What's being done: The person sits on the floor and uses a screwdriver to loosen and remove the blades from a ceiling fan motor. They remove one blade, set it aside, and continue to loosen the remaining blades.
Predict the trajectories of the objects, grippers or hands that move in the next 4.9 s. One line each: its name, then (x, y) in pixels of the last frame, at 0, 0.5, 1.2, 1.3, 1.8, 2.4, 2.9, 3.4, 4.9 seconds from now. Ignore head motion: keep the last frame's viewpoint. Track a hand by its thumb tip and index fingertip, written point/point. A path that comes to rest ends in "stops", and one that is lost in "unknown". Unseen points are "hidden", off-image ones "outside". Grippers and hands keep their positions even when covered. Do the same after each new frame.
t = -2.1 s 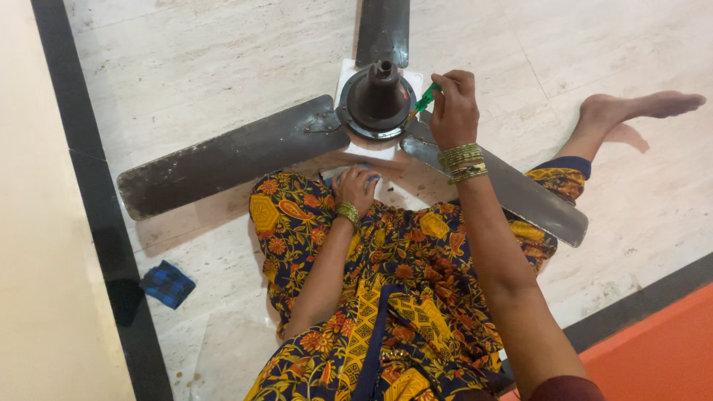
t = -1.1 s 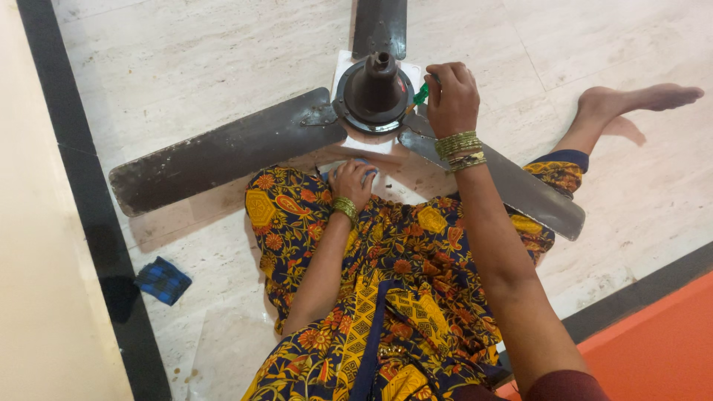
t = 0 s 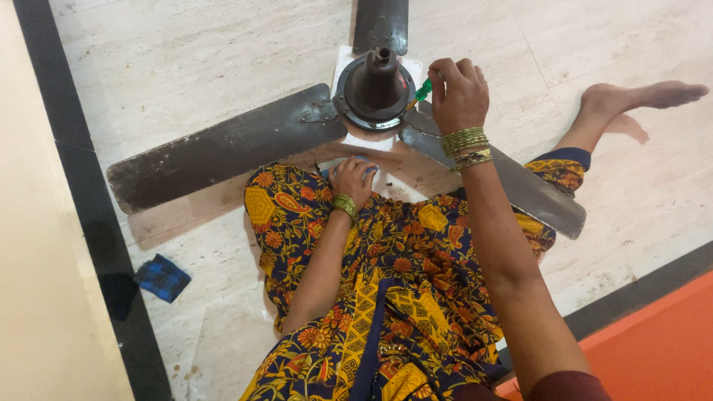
right hand: (432, 71)/(436, 69) (430, 75)/(431, 70) (434, 73)/(434, 61) (438, 71)/(434, 61) (438, 74)/(433, 63) (426, 72)/(430, 63) (430, 72)/(422, 62) (421, 70)/(422, 65) (427, 66)/(424, 58)

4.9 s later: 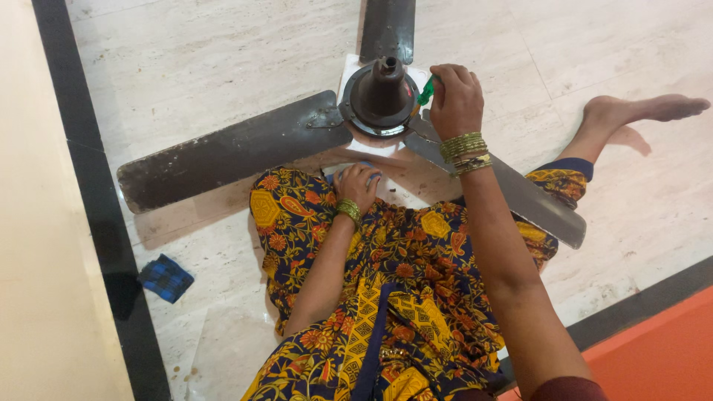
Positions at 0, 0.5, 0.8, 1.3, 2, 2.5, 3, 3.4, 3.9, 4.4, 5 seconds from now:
right hand: (435, 76)/(432, 69) (438, 79)/(434, 69) (432, 80)/(434, 72) (434, 82)/(434, 75) (440, 82)/(437, 72) (438, 87)/(433, 74) (442, 86)/(438, 75) (445, 89)/(438, 75) (440, 87)/(438, 72) stops

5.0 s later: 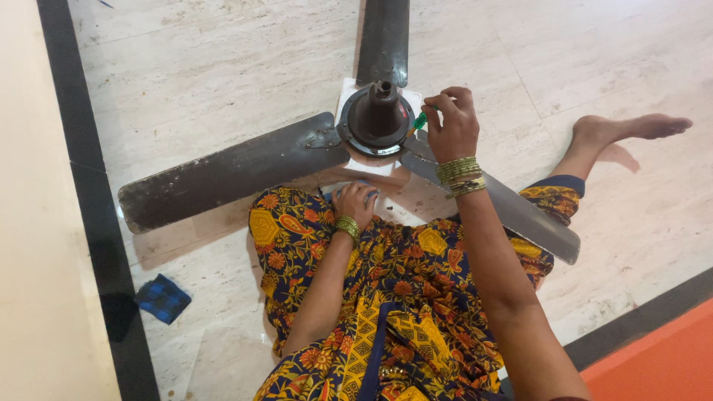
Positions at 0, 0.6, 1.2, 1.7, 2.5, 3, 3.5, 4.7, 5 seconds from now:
green-handled screwdriver: (420, 120) (421, 119) (423, 117) (424, 119) (426, 117) (425, 119) (429, 118) (422, 203) (445, 210)
left hand: (375, 196)/(374, 191) (376, 196)/(374, 191) (375, 196)/(374, 192) (376, 197)/(375, 192) (376, 197)/(375, 192) (375, 197)/(375, 192) (375, 197)/(375, 192) (386, 205)/(388, 202) (379, 199)/(382, 198)
right hand: (427, 107)/(430, 102) (429, 107)/(428, 103) (436, 107)/(430, 99) (432, 109)/(432, 100) (434, 108)/(432, 96) (434, 105)/(431, 96) (442, 110)/(440, 98) (443, 206)/(445, 194) (466, 213)/(469, 201)

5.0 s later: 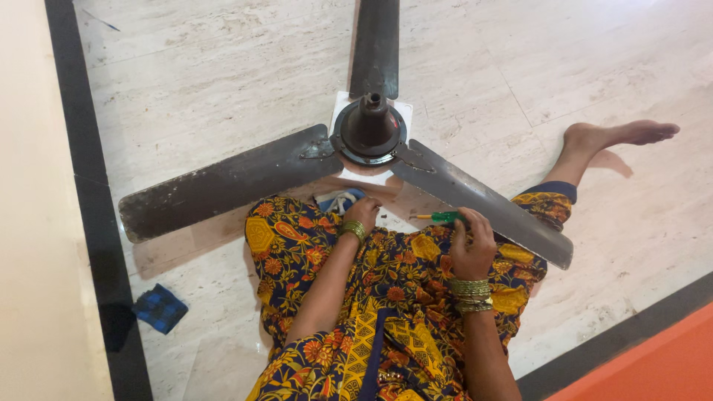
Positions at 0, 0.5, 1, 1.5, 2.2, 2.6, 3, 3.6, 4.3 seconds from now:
green-handled screwdriver: (439, 216) (477, 221) (515, 243) (511, 274) (459, 283) (503, 277) (532, 199) (486, 185) (457, 205)
dark brown fan blade: (482, 203) (482, 203) (489, 206) (487, 208) (528, 234) (588, 237) (617, 145) (546, 163) (497, 195)
left hand: (376, 207)/(379, 206) (382, 207)/(385, 202) (406, 188)/(407, 191) (415, 181)/(419, 182) (447, 193)/(452, 194) (431, 230)/(413, 206) (450, 275)/(435, 278) (450, 302)/(435, 301) (429, 244)/(418, 236)
right hand: (459, 219)/(461, 207) (505, 219)/(509, 206) (557, 250)/(565, 237) (554, 259)/(543, 249) (506, 243)/(494, 245) (565, 242)/(556, 241) (603, 146)/(594, 140) (526, 149)/(519, 150) (484, 185)/(475, 188)

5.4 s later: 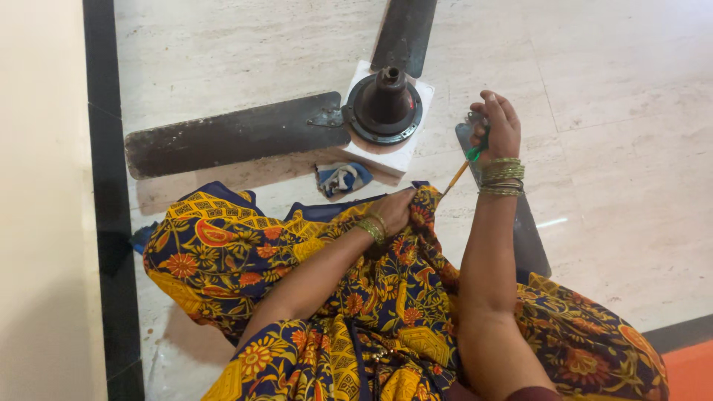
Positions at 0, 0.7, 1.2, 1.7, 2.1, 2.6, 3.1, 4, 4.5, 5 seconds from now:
green-handled screwdriver: (468, 162) (460, 168) (430, 113) (419, 105) (416, 120) hidden hidden (475, 179) (466, 124) (458, 126)
white foam block: (384, 120) (384, 120) (384, 120) (384, 120) (372, 118) stops
left hand: (405, 206)/(415, 189) (350, 201)/(348, 202) (321, 142)/(323, 150) (307, 137)/(312, 141) (352, 136)/(311, 123) (377, 168)/(336, 139) (376, 167)/(334, 136) (377, 176)/(338, 137) (372, 177)/(337, 137) (378, 208)/(375, 200)
right hand: (491, 97)/(484, 95) (468, 108)/(466, 110) (420, 108)/(427, 103) (410, 99)/(415, 96) (409, 112)/(413, 111) (427, 88)/(430, 95) (424, 144)/(423, 153) (426, 128)/(440, 137) (455, 125)/(468, 106) (469, 78)/(486, 65)

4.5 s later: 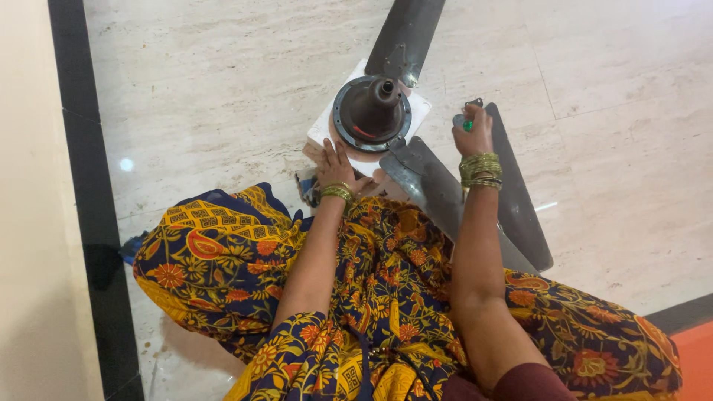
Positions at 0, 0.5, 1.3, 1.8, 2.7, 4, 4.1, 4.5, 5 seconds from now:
green-handled screwdriver: (468, 125) (464, 131) (436, 124) stops
left hand: (373, 181)/(336, 140) (379, 211)/(376, 203) (370, 206)/(365, 181) (372, 202)/(366, 184) stops
right hand: (457, 127)/(470, 106) (476, 82)/(492, 68) (454, 98)/(465, 80) (453, 99)/(461, 86) (455, 99)/(461, 92) (451, 97)/(462, 88) (448, 103)/(461, 82) (450, 105)/(463, 81) (447, 106)/(457, 83)

